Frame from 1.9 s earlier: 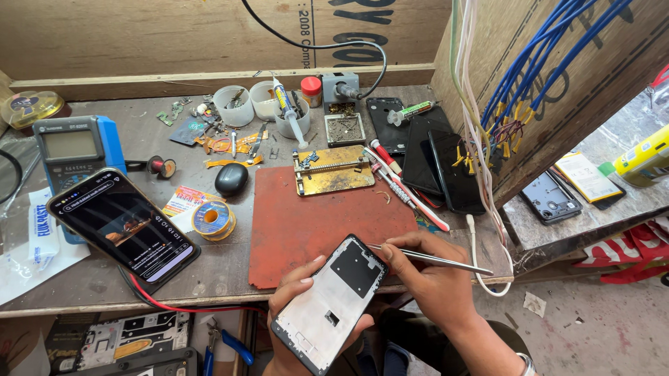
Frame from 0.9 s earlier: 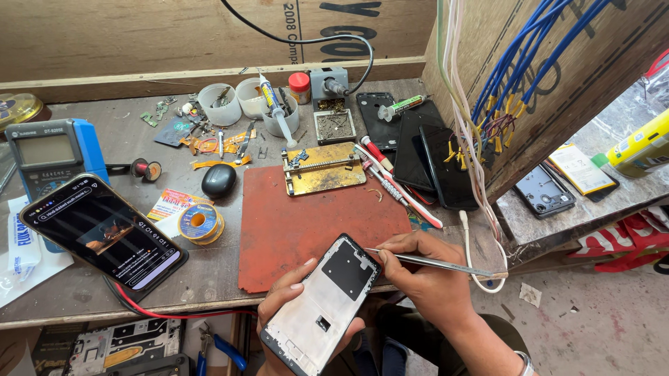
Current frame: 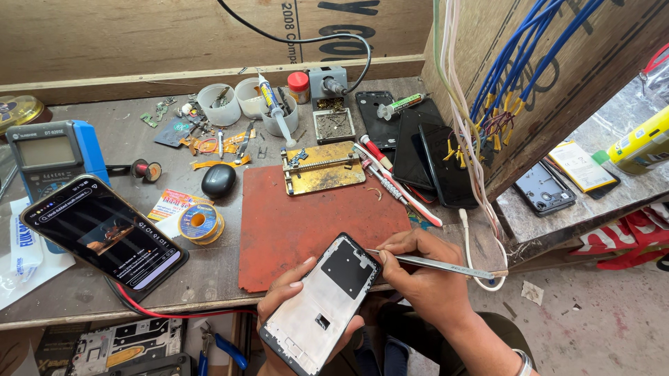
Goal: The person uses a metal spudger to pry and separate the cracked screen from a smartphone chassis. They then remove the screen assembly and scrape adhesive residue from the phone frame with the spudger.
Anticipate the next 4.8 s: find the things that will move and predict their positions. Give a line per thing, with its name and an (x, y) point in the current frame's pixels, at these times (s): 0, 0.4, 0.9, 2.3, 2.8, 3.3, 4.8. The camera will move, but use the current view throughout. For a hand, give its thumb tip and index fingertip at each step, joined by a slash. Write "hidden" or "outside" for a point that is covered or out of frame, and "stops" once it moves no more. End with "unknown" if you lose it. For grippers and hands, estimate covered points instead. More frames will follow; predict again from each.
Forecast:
metal tweezer-like spudger: (431, 263) (430, 258) (432, 259) (417, 254) (416, 255) (416, 257) (443, 240)
right hand: (383, 254)/(391, 253) (380, 252)/(389, 249) (385, 251)/(391, 248) (373, 252)/(379, 244) (370, 250)/(379, 245) (371, 252)/(379, 247) (401, 228)/(396, 218)

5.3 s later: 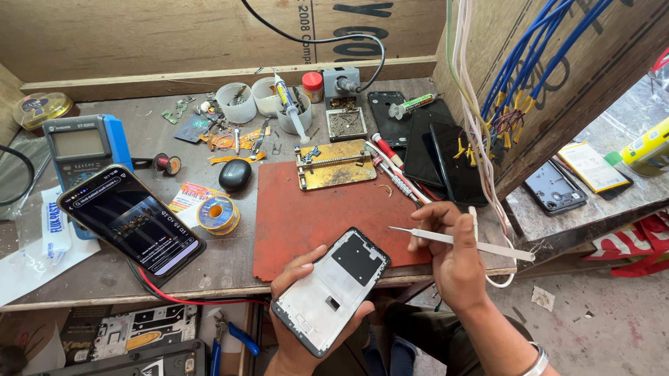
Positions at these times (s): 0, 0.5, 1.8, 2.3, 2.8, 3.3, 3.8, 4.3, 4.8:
metal tweezer-like spudger: (462, 242) (425, 249) (424, 250) (426, 254) (415, 249) (418, 254) (410, 246) (412, 237) (407, 235)
right hand: (466, 213)/(416, 215) (384, 241)/(386, 233) (378, 244)/(384, 241) (377, 243)/(383, 242) (373, 240)/(380, 239) (372, 241)/(379, 241) (370, 239)/(375, 238) (368, 237)/(371, 235) (365, 243)/(362, 234)

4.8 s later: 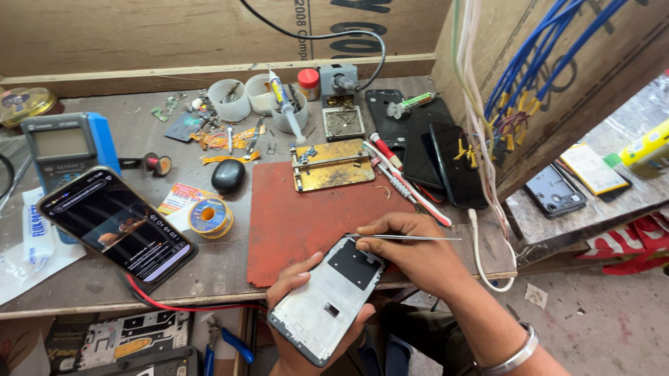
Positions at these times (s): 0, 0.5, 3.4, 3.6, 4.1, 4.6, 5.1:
smartphone chassis with silver and black plate: (327, 300) (314, 258) hidden (322, 244) (328, 246) stops
metal tweezer-like spudger: (406, 237) (442, 239) hidden (418, 263) (439, 284) (436, 281) (442, 281)
left hand: (369, 311)/(304, 274) (329, 277)/(274, 222) (286, 191)/(262, 162) (296, 213)/(275, 183) (300, 217)/(281, 185) stops
right hand: (362, 245)/(359, 236) (406, 227)/(407, 222) (374, 214)/(369, 212) (387, 245)/(384, 238) (395, 276)/(399, 275) stops

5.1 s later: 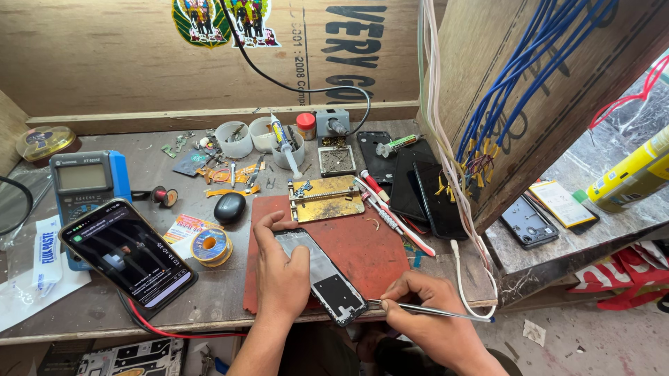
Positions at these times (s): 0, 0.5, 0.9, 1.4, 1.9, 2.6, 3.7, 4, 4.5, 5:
metal tweezer-like spudger: (429, 310) (427, 312) (424, 308) (427, 315) (419, 314) (426, 318) (424, 329) (422, 332) (410, 322) (424, 329)
right hand: (385, 304)/(391, 304) (384, 305)/(388, 302) (380, 305)/(385, 302) (385, 308)/(392, 309) (376, 307)/(382, 303) (376, 312)/(386, 310) (381, 316)/(379, 308) (382, 317)/(378, 309) (376, 311)/(378, 306) (377, 311)/(377, 303)

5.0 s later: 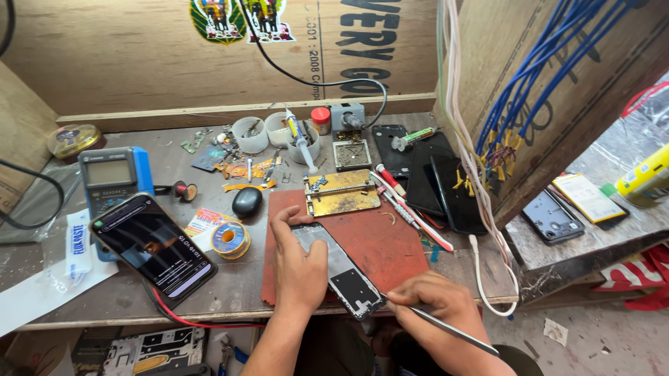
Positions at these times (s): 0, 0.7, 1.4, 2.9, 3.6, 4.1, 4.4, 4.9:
metal tweezer-like spudger: (441, 325) (427, 310) (403, 285) (372, 237) (355, 223) (434, 290) (410, 274) (441, 289)
right hand: (393, 305)/(393, 297) (385, 294)/(385, 286) (366, 271)/(367, 264) (340, 237)/(341, 231) (329, 227)/(333, 222) (385, 284)/(392, 280) (371, 271)/(374, 267) (392, 289)/(393, 288)

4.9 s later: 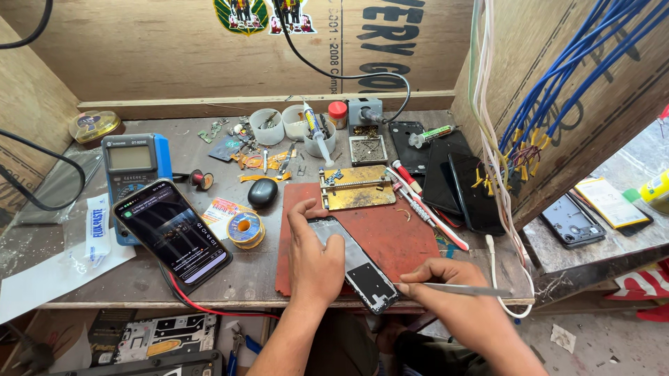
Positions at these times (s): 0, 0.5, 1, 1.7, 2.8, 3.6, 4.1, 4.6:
metal tweezer-like spudger: (454, 288) (448, 284) (455, 296) (446, 297) (447, 295) (430, 274) (435, 268) (443, 271)
right hand: (404, 285)/(404, 285) (407, 287)/(408, 288) (404, 287)/(409, 287) (403, 283)/(408, 283) (402, 282)/(407, 283) (392, 271)/(394, 271) (394, 275)/(401, 280) (397, 279)/(401, 282)

